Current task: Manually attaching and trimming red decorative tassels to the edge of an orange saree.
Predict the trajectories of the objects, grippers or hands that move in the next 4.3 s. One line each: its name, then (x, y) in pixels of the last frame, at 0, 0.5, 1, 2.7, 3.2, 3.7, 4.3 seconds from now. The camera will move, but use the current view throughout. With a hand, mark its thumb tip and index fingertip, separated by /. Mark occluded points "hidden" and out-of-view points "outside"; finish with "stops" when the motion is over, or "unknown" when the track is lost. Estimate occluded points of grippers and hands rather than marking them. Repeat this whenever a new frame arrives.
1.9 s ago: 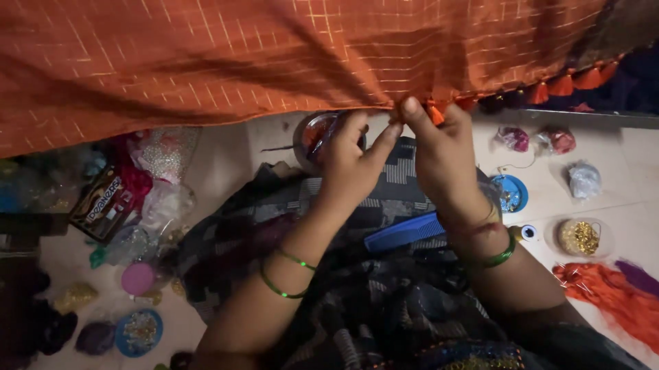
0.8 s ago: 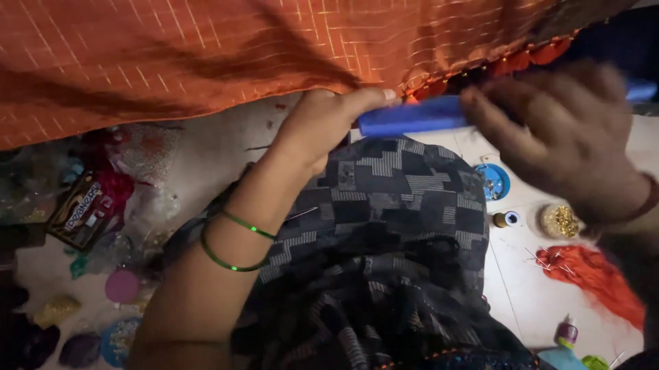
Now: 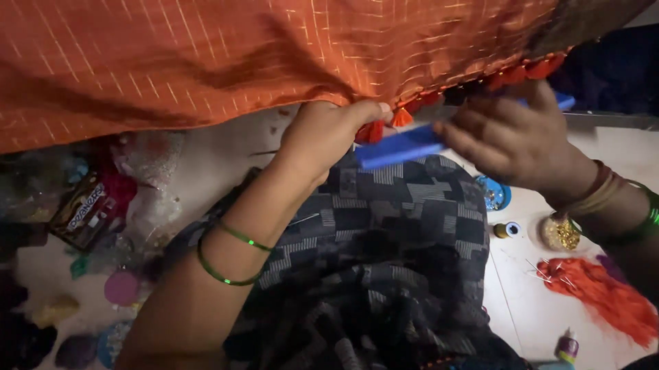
blue plastic comb: (453, 136) (471, 110) (431, 195) (392, 227) stops
orange saree: (309, 51) (307, 51) (301, 51) (227, 27) (262, 23) (281, 29) (278, 38)
red thread tassel: (371, 132) (376, 123) (380, 114) hidden hidden (382, 119) hidden
left hand: (381, 105)/(388, 116) (381, 102)/(386, 111) (377, 99)/(385, 113) (390, 106)/(391, 100) (381, 111)/(389, 113) (368, 107)/(378, 108) (379, 111)/(394, 115)
right hand: (454, 142)/(444, 120) (448, 135)/(429, 121) (434, 200)/(408, 183) unknown

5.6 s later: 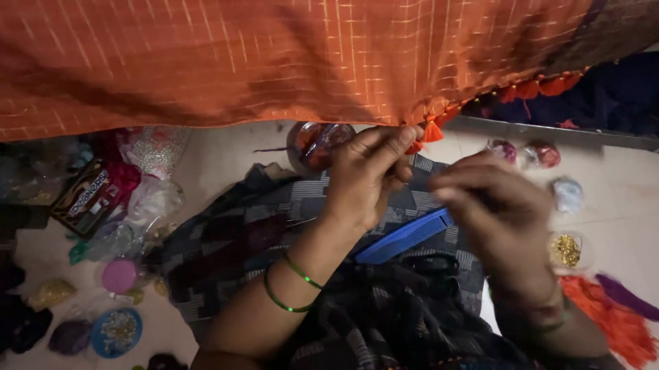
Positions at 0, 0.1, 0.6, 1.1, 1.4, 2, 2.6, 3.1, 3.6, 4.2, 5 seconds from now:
orange saree: (314, 60) (311, 61) (314, 59) (316, 59) (304, 56) (292, 53) (293, 48) (308, 46) (314, 41) (323, 47) (327, 52)
red thread tassel: (414, 145) (415, 148) (407, 143) (404, 143) (395, 147) hidden hidden (382, 132) (377, 127) (370, 128) hidden
left hand: (404, 134)/(415, 135) (405, 136)/(418, 137) (397, 130)/(412, 134) (405, 131)/(407, 136) (401, 136)/(398, 142) (402, 138)/(397, 132) (370, 135)/(379, 114) (385, 137)/(389, 133) (380, 130)/(369, 125) (385, 131)/(380, 128) (381, 133)/(376, 130)
right hand: (446, 189)/(449, 185) (420, 196)/(434, 185) (449, 204)/(471, 192) (474, 210)/(478, 183) (476, 197)/(468, 172) (435, 131)/(434, 114) (376, 107)/(378, 97) (401, 149)/(399, 124) (408, 140)/(401, 132) (396, 118)/(398, 101) (411, 132)/(392, 124)

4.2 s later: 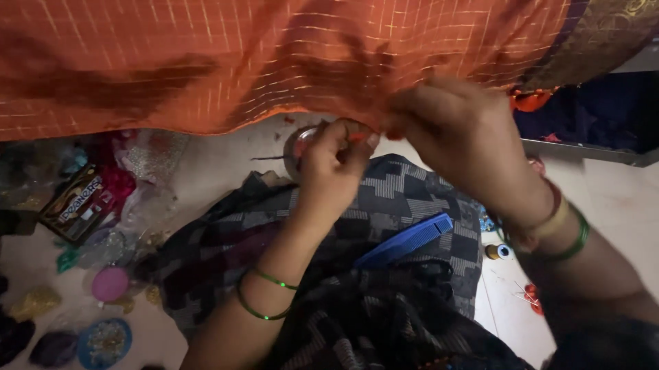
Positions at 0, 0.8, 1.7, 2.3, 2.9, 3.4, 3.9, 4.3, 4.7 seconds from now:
orange saree: (314, 58) (317, 63) (314, 63) (311, 66) (313, 65) (324, 64) (324, 63) (323, 61) (327, 68)
red thread tassel: (360, 136) hidden (369, 136) (379, 137) hidden hidden hidden (384, 133) hidden
left hand: (375, 138)/(371, 136) (372, 140)/(367, 138) (373, 144)/(370, 132) (375, 141)/(367, 139) (389, 148)/(382, 145) (390, 148)/(387, 145) (378, 144)/(377, 143) (387, 151)/(383, 149) (395, 171)/(394, 159)
right hand: (386, 126)/(388, 111) (401, 140)/(382, 133) (388, 130)/(387, 131) (391, 134)/(386, 133) (390, 133)/(399, 130) (416, 141)/(405, 128) (398, 141)/(387, 121) (401, 143)/(403, 130) (400, 147)/(405, 145)

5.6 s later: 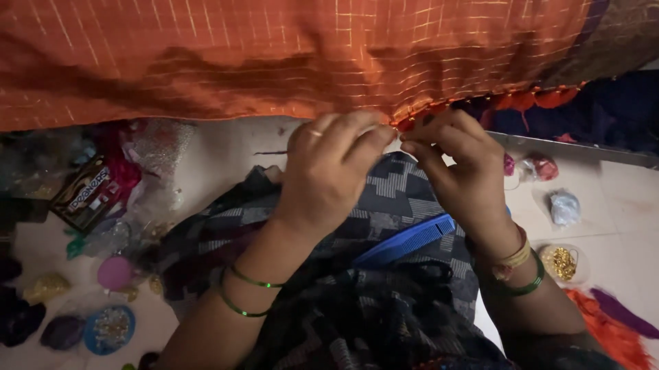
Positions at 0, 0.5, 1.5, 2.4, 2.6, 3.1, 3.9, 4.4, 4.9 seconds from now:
black-handled scissors: (417, 270) (417, 270) (417, 270) (417, 270) (417, 270) (417, 270) (417, 270) (425, 280) (478, 278)
orange saree: (317, 59) (332, 58) (328, 60) (317, 63) stops
red thread tassel: hidden (397, 139) (408, 119) hidden hidden (388, 147) (376, 135) (391, 134) (398, 131)
left hand: (386, 139)/(388, 127) (385, 151)/(382, 141) (399, 142)/(404, 131) (392, 144)/(385, 140) (396, 146)/(392, 143) (368, 120)/(364, 123) (384, 156)/(382, 153) (380, 133)/(379, 134) (376, 133)/(375, 140)
right hand: (408, 148)/(412, 137) (412, 148)/(412, 133) (426, 142)/(427, 132) (411, 139)/(405, 127) (410, 154)/(409, 134) (421, 134)/(436, 137) (390, 186)/(389, 183) (442, 308)/(430, 290) (493, 317)/(483, 300)

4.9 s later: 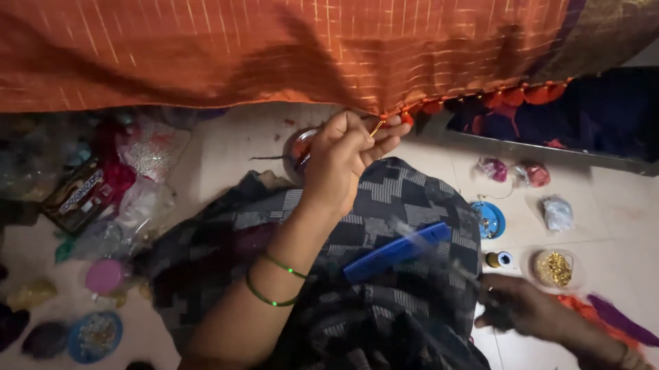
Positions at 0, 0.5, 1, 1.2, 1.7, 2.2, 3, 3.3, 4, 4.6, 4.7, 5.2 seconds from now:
black-handled scissors: (468, 277) (463, 211) (475, 186) (468, 173) (509, 182) (506, 170) (502, 163) (493, 161) (427, 242) (388, 248) stops
orange saree: (314, 51) (314, 51) (314, 51) (281, 45) (307, 61) stops
red thread tassel: (383, 121) (375, 122) (358, 108) (358, 108) (358, 108) (369, 118) (364, 127) (367, 136) (377, 120) stops
sewing needle: hidden hidden hidden hidden hidden hidden (354, 150) (358, 160) (301, 201) (302, 227) stops
left hand: (365, 131)/(364, 137) (358, 138)/(356, 143) (303, 112)/(287, 99) (338, 96)/(344, 112) (362, 121)/(344, 100) (375, 125)/(383, 130) (355, 158)/(363, 165) (362, 169)/(369, 175) (301, 198)/(304, 190) (336, 177)/(335, 173) (318, 173)/(316, 170) (326, 156)/(318, 140)
right hand: (485, 317)/(474, 300) (476, 260)/(481, 247) (499, 250)/(499, 223) (490, 238)/(490, 209) (521, 235)/(535, 202) (531, 240)/(555, 199) (550, 217)/(554, 181) (555, 209)/(554, 184) (447, 275)/(448, 247) (504, 218)/(499, 211) (504, 226)/(503, 230) (478, 232)/(475, 226)

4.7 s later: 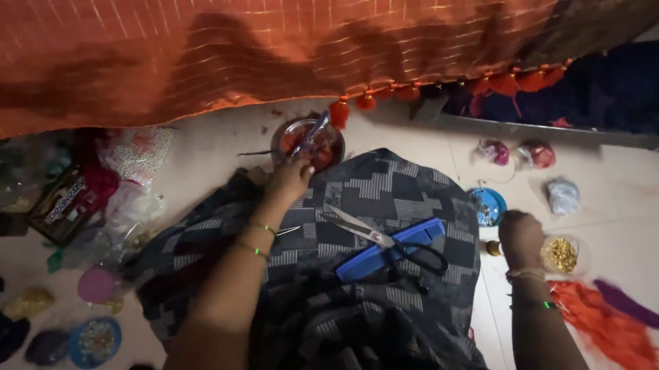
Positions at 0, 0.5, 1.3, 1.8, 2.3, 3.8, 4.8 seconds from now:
black-handled scissors: (383, 239) (383, 239) (451, 240) (507, 207) (467, 151) (426, 247) (426, 258)
orange saree: (299, 49) (299, 49) (299, 49) (299, 49) (299, 49) (277, 50) (238, 84)
red thread tassel: (339, 113) (339, 113) (341, 111) (339, 124) (340, 127) (327, 134) (327, 134)
left hand: (311, 166)/(309, 162) (315, 148)/(306, 132) (353, 112)/(344, 80) (357, 128)/(368, 127) (354, 135)/(367, 139) (357, 112)/(357, 103) (259, 135)/(267, 117)
right hand: (509, 213)/(507, 217) (479, 222)/(476, 216) (469, 288)/(461, 261) (545, 257)/(543, 222) (494, 226)/(494, 147) (453, 288)/(433, 245) (350, 242)/(343, 234)

